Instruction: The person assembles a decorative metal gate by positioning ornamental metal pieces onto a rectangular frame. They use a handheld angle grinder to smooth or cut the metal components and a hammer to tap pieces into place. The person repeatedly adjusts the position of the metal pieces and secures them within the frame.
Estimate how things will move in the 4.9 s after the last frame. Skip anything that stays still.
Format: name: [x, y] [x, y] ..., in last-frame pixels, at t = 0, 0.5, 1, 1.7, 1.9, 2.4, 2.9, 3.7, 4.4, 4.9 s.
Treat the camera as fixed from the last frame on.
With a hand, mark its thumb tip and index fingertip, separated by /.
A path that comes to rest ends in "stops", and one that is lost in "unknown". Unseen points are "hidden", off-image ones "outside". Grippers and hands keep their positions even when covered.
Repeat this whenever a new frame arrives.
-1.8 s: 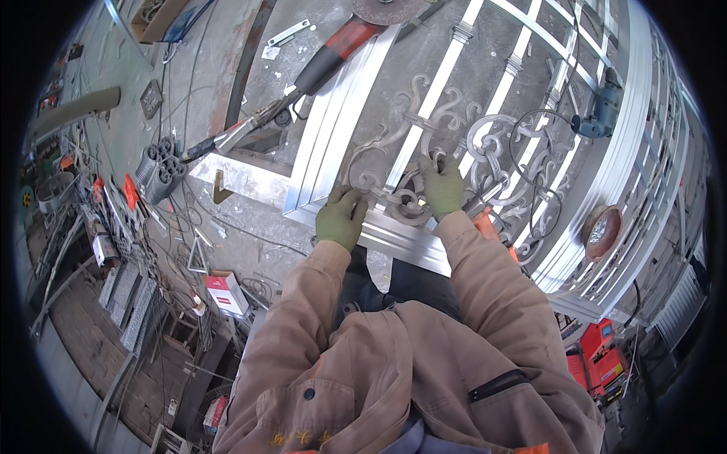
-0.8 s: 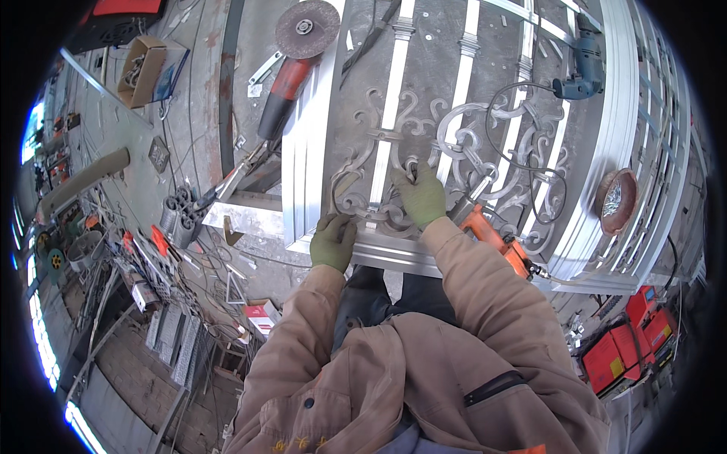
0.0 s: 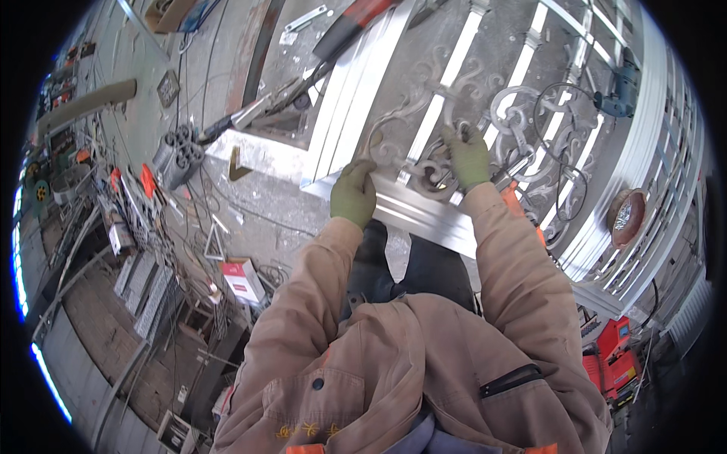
ornamental metal scroll piece: [429, 118] [433, 119] [435, 183] [385, 293] [383, 294] [378, 302] [347, 282] [288, 276] [328, 285] [463, 318]
left hand: [369, 174]/[372, 168] [342, 195]/[346, 186] [336, 233]/[336, 213] [306, 296]/[322, 287] [303, 296]/[318, 286] [301, 300]/[317, 290] [295, 292]/[313, 285] [276, 310]/[288, 296] [288, 298]/[306, 298] [369, 320]/[381, 299]
right hand: [443, 129]/[451, 128] [446, 125]/[455, 126] [477, 198]/[487, 189] [404, 330]/[415, 316] [399, 331]/[412, 317] [395, 344]/[405, 328] [421, 309]/[408, 292] [350, 305]/[353, 297] [381, 333]/[379, 314] [476, 354]/[465, 338]

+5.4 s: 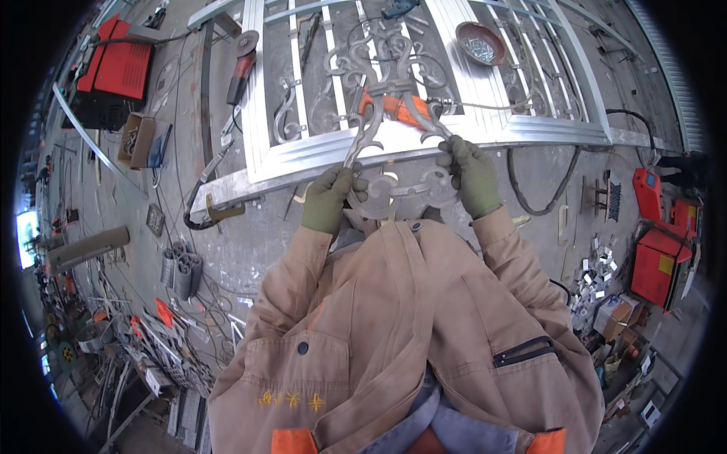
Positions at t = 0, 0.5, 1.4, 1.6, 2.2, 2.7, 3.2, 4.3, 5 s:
ornamental metal scroll piece: [394, 113] [374, 127] [490, 147] [525, 144] [579, 131] [581, 100] [572, 88] [564, 92] [563, 95]
left hand: [347, 172]/[357, 171] [318, 175]/[335, 171] [458, 183]/[459, 185] [503, 179]/[501, 182] [574, 152]/[568, 156] [576, 120]/[571, 119] [572, 105]/[567, 105] [567, 106]/[560, 106] [568, 111]/[561, 110]
right hand: [454, 139]/[439, 149] [435, 152]/[421, 158] [531, 196]/[519, 190] [554, 202]/[542, 201] [598, 178]/[591, 177] [603, 139]/[599, 140] [596, 114]/[594, 113] [586, 120]/[586, 121] [587, 123]/[586, 123]

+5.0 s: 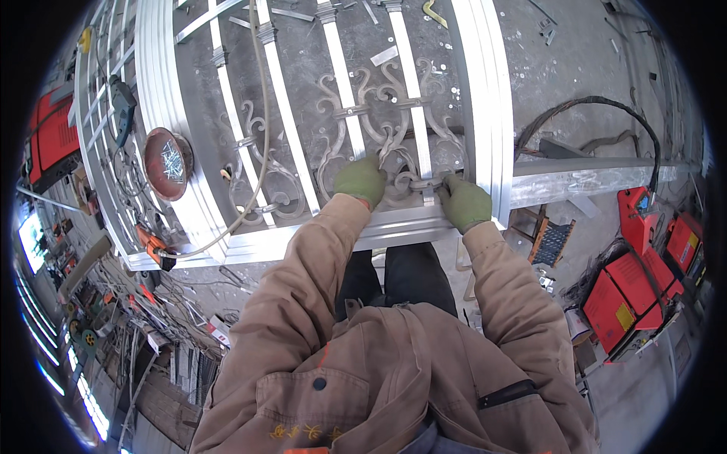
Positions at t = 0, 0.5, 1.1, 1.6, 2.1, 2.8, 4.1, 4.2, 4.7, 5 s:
ornamental metal scroll piece: [392, 131] [384, 133] [393, 131] [400, 131] [388, 155] [373, 186] hidden hidden hidden hidden
left hand: [386, 173]/[374, 169] [386, 172]/[376, 165] [387, 174]/[370, 169] [380, 166]/[378, 166] [351, 202]/[355, 201] [306, 263]/[300, 256] [237, 341]/[240, 337] [226, 337]/[229, 333] [184, 319]/[188, 315] [129, 274]/[130, 271]
right hand: [442, 189]/[447, 183] [441, 187]/[446, 183] [440, 188]/[449, 186] [441, 194]/[447, 188] [423, 227]/[430, 219] [413, 259]/[423, 244] [216, 313]/[216, 297] [200, 312]/[201, 297] [152, 288]/[153, 275] [152, 279]/[153, 268]

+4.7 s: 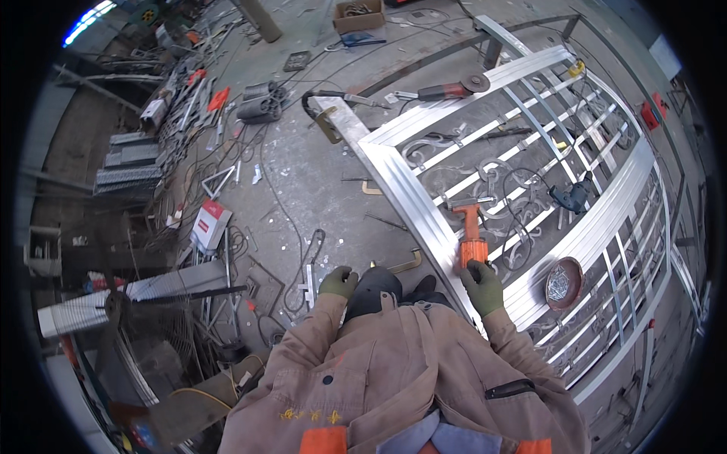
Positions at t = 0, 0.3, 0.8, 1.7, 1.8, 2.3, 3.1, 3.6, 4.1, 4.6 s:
ornamental metal scroll piece: hidden hidden [544, 393] [544, 393] [546, 394] [540, 398] [424, 171] [425, 158] [413, 149] [413, 149]
red and black angle grinder: [452, 91] [452, 91] [453, 90] [402, 164] [401, 174] [389, 190] [320, 116] [318, 104] [384, 145] [400, 208]
left hand: [357, 273]/[350, 268] [399, 168]/[389, 158] [441, 106]/[435, 94] [375, 178]/[376, 167] [370, 187]/[373, 173] [369, 209]/[357, 193] [313, 143]/[310, 141] [310, 129]/[308, 128] [347, 167]/[360, 150] [347, 212]/[358, 200]
right hand: [464, 272]/[470, 265] [475, 271]/[481, 267] [425, 281]/[435, 287] [512, 394]/[504, 401] [523, 399]/[515, 408] [532, 405]/[519, 406] [426, 195]/[423, 209] [394, 178]/[394, 185] [381, 142]/[383, 150] [407, 211]/[404, 205]

